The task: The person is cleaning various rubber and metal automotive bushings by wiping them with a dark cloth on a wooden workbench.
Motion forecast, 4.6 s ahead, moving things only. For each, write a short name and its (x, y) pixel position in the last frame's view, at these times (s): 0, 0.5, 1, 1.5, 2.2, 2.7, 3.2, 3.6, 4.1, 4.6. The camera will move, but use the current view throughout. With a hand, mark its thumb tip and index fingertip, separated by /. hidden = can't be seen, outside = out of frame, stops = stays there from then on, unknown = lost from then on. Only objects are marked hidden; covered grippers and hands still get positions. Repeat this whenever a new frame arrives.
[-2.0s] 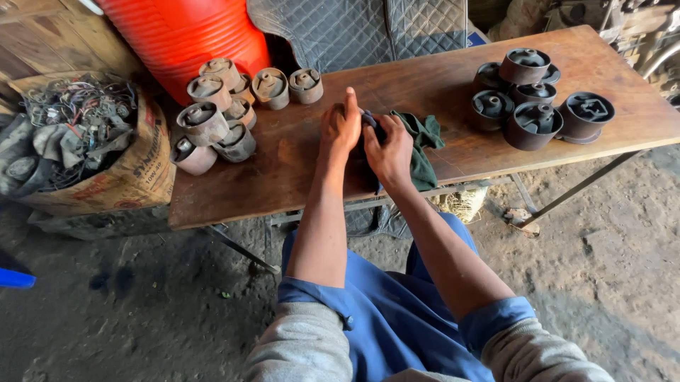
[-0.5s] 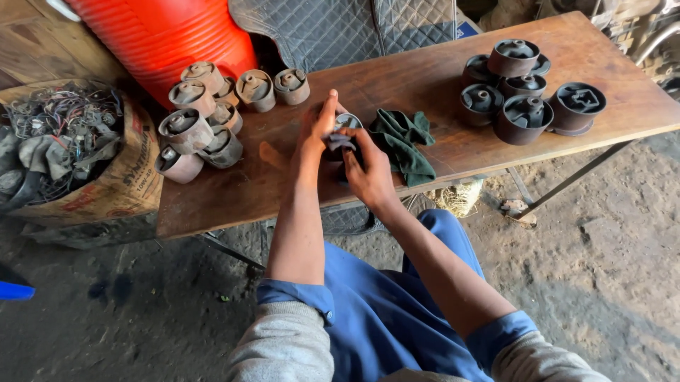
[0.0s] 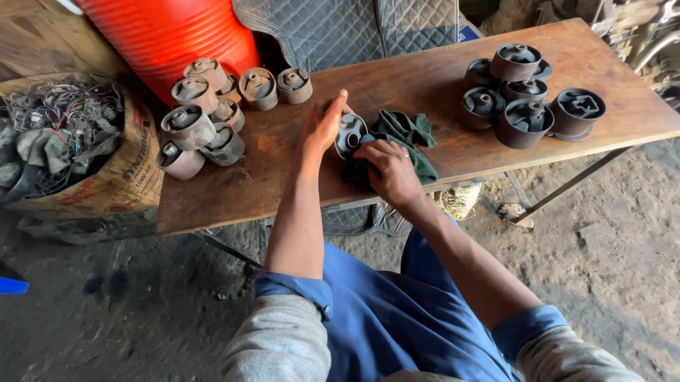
dark navy cloth: (359, 168) (357, 146) (354, 161) (351, 164) (356, 179) (354, 177) (360, 161) (355, 158) (358, 163) (356, 180)
left hand: (346, 90)/(357, 117) (348, 91)/(355, 119) (350, 91)/(356, 122) (351, 93)/(357, 121) (342, 92)/(351, 117) (349, 93)/(355, 117) (347, 94)/(353, 119) (343, 92)/(355, 117) (329, 97)/(347, 119) (333, 92)/(351, 117)
right hand: (368, 170)/(354, 156) (346, 159)/(345, 142) (346, 143)/(357, 135) (348, 140)/(357, 136) (344, 158)/(352, 146) (345, 136)/(357, 136) (373, 128)/(379, 129) (358, 146)/(350, 130) (356, 156)/(359, 139) (356, 168)/(347, 163)

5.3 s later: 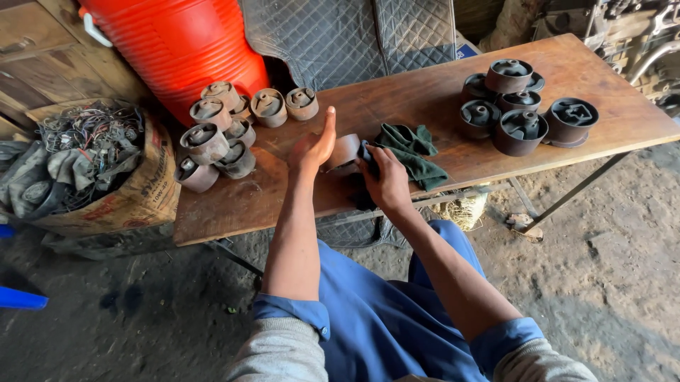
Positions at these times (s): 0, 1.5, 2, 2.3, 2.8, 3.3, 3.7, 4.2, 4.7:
dark navy cloth: (365, 175) (367, 159) (370, 161) (370, 155) (366, 160) (367, 148) (367, 157) (373, 166) (366, 160)
left hand: (336, 107)/(319, 141) (354, 95)/(344, 130) (353, 93)/(346, 126) (356, 95)/(346, 126) (356, 93)/(348, 125) (353, 97)/(350, 131) stops
right hand: (356, 160)/(364, 145) (359, 132)/(360, 124) (365, 141)/(364, 132) (369, 141)/(369, 136) (366, 141)/(362, 128) (357, 132)/(362, 127) (363, 140)/(363, 136) (369, 152)/(369, 144) (366, 142)/(368, 134)

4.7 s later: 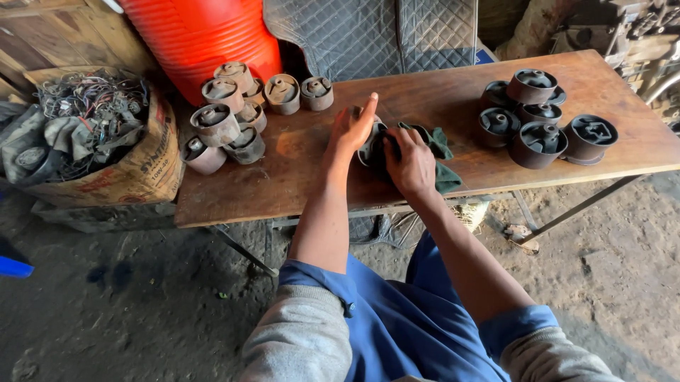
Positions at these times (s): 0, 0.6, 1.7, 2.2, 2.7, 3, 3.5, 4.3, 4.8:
dark navy cloth: (385, 158) (389, 156) (390, 159) (395, 168) (399, 174) (396, 191) (391, 172) (392, 169) (378, 182)
left hand: (382, 94)/(375, 127) (381, 93)/(371, 121) (388, 91)/(375, 119) (377, 93)/(370, 126) (379, 92)/(377, 127) (379, 92)/(371, 121) (373, 94)/(367, 120) (369, 96)/(357, 119) (371, 93)/(362, 118)
right hand: (387, 140)/(389, 131) (387, 133)/(389, 126) (386, 132)/(390, 125) (386, 132)/(388, 127) (395, 147)/(393, 142) (380, 164)/(382, 158) (389, 139)/(395, 135) (391, 133)/(396, 130) (373, 163)/(377, 156)

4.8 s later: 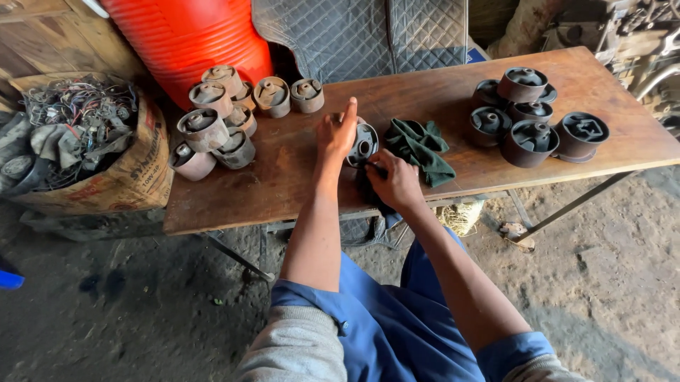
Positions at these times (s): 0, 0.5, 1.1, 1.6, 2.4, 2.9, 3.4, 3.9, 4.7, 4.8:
dark navy cloth: (371, 188) (391, 158) (373, 166) (368, 178) (369, 174) (375, 173) (367, 172) (378, 181) (377, 169) (376, 168)
left hand: (361, 99)/(354, 123) (353, 101)/(348, 122) (355, 99)/(350, 122) (360, 102)/(348, 124) (359, 104)/(350, 126) (364, 101)/(356, 123) (367, 100)/(359, 124) (368, 101)/(356, 124) (369, 107)/(373, 123) (368, 107)/(374, 125)
right hand: (366, 169)/(370, 162) (402, 159)/(407, 128) (365, 182)/(357, 167) (365, 177)/(358, 168) (372, 174)/(366, 160) (365, 172)/(364, 158) (364, 171)/(358, 160) (377, 172)/(367, 165) (365, 162)/(366, 154) (366, 162)/(365, 154)

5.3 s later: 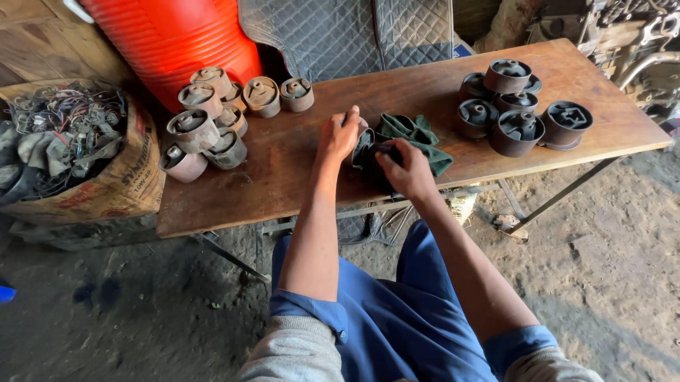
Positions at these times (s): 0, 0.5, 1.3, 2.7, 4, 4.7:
dark navy cloth: (380, 166) (375, 160) (396, 154) (367, 152) (366, 157) (372, 178)
left hand: (357, 108)/(368, 125) (356, 108)/(365, 125) (354, 109)/(363, 121) (350, 106)/(354, 122) stops
right hand: (377, 158)/(379, 149) (376, 137)/(382, 132) (397, 119)/(404, 119) (364, 137)/(366, 129) (361, 143)/(361, 131) (357, 145)/(353, 143)

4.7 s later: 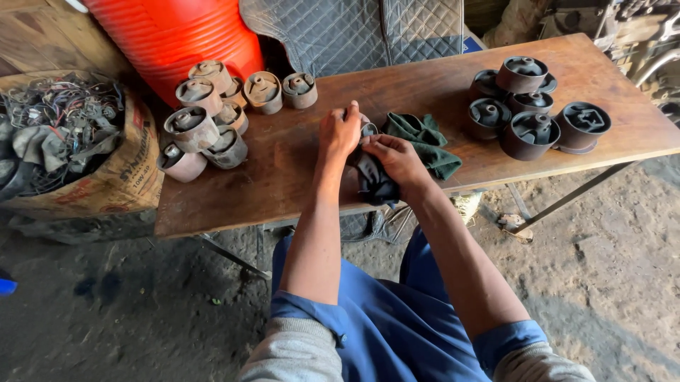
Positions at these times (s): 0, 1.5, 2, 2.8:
round metal and rubber bushing: (365, 131) (363, 129) (359, 141) (403, 127)
dark navy cloth: (375, 178) (370, 168) (382, 197) (411, 196)
left hand: (356, 101)/(361, 119) (356, 101)/(356, 120) (354, 101)/(356, 119) (376, 87)/(395, 108)
right hand: (360, 144)/(356, 142) (362, 143)/(360, 135) (382, 149)/(374, 157) (392, 157)/(424, 120)

